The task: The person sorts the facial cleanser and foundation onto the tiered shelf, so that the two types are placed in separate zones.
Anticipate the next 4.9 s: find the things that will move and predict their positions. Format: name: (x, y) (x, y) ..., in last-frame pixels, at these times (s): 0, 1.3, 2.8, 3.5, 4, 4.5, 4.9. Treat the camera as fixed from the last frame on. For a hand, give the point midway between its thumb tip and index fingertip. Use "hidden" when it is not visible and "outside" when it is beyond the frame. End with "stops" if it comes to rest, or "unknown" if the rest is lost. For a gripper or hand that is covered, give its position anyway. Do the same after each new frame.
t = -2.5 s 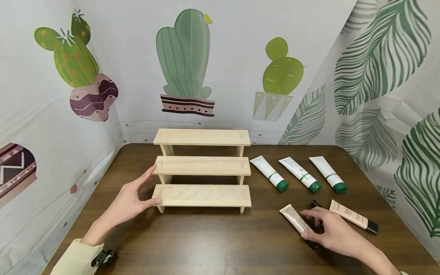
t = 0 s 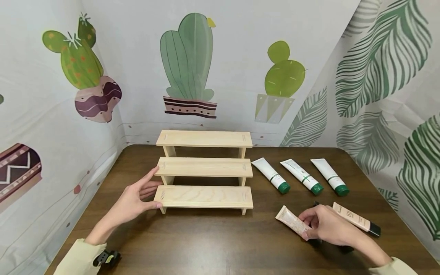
short beige foundation tube with black cap: (296, 225) (270, 183) (198, 126) (182, 120) (176, 121) stops
right hand: (301, 232) (273, 187) (198, 131) (182, 124) (177, 124) stops

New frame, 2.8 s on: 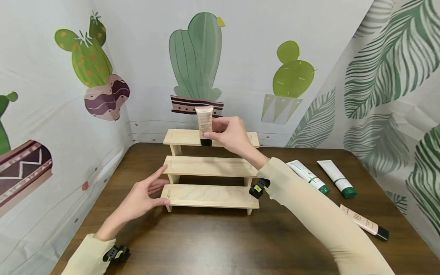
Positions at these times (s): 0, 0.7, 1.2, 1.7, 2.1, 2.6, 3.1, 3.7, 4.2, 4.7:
short beige foundation tube with black cap: (205, 125) (189, 120) (184, 121) stops
right hand: (205, 130) (189, 123) (184, 123) (185, 123) (185, 124) (186, 125) (194, 127) (222, 140) (254, 164) (288, 182)

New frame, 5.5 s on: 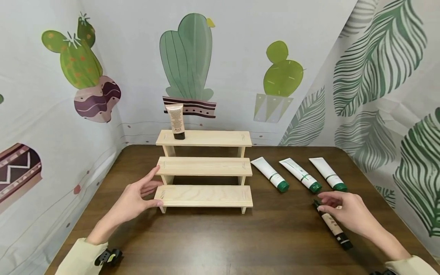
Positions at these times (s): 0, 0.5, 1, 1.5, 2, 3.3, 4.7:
slim black and beige foundation tube: (331, 223) (331, 223) (331, 223) (327, 221) (324, 221) (308, 207) (265, 163)
right hand: (319, 204) (331, 218) (334, 225) (331, 225) (328, 226) (313, 214) (265, 169)

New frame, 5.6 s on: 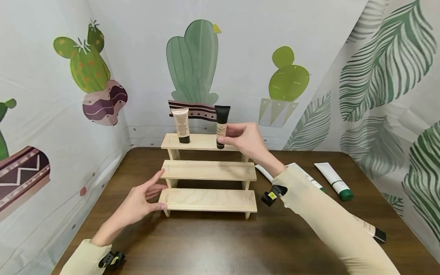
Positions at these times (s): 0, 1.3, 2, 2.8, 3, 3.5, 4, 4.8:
slim black and beige foundation tube: (221, 127) (207, 123) stops
right hand: (219, 134) (205, 129) (205, 129) (210, 130) (218, 132) (244, 145) (283, 168) (334, 200)

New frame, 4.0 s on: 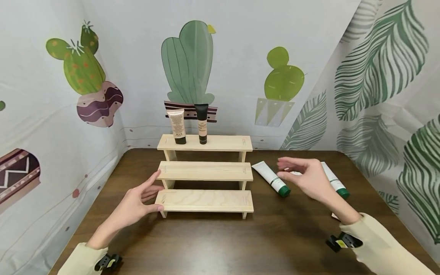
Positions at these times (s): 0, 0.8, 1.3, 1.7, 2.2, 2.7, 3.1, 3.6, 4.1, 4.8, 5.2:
pink BB cream tube with black cap: (356, 223) (356, 223) (356, 223) (356, 223) (355, 222) (353, 222) (347, 220) (346, 220) stops
right hand: (279, 168) (330, 199) (349, 210) (357, 217) (358, 223) (357, 221) (351, 219) (352, 220) (353, 220) (350, 221) (348, 222)

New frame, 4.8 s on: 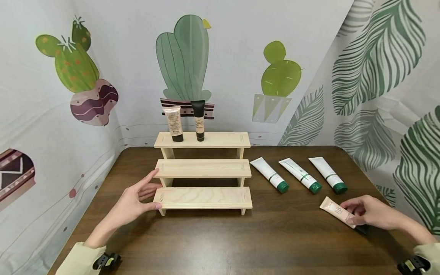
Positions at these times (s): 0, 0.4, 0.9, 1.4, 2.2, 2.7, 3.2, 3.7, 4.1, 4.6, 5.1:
pink BB cream tube with black cap: (343, 215) (342, 215) (333, 212) (324, 203) (304, 188) (292, 178) (276, 164) (258, 144) (245, 131) (231, 120) (223, 121)
right hand: (348, 216) (346, 217) (336, 214) (326, 205) (307, 189) (294, 180) (279, 166) (259, 147) (246, 134) (232, 122) (224, 124)

